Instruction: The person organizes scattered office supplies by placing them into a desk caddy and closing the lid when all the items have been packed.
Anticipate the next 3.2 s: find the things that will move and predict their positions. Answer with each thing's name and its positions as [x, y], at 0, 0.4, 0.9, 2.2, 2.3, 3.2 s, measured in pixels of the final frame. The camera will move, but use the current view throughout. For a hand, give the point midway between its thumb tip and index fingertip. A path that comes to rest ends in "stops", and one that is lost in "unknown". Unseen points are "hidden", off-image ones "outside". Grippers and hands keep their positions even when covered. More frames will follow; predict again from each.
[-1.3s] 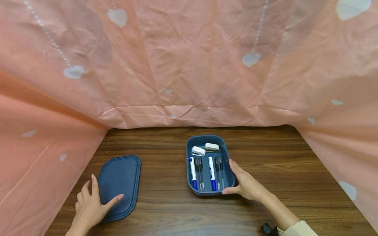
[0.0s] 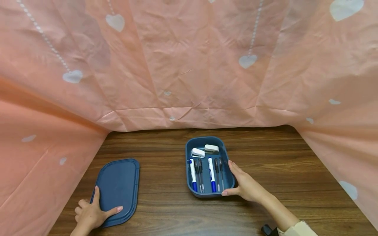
blue plastic caddy lid: [116, 191] [115, 188] [118, 184] [124, 169] [123, 169] [117, 173]
left hand: [112, 197] [110, 192] [105, 186] [117, 180] [117, 179] [126, 178]

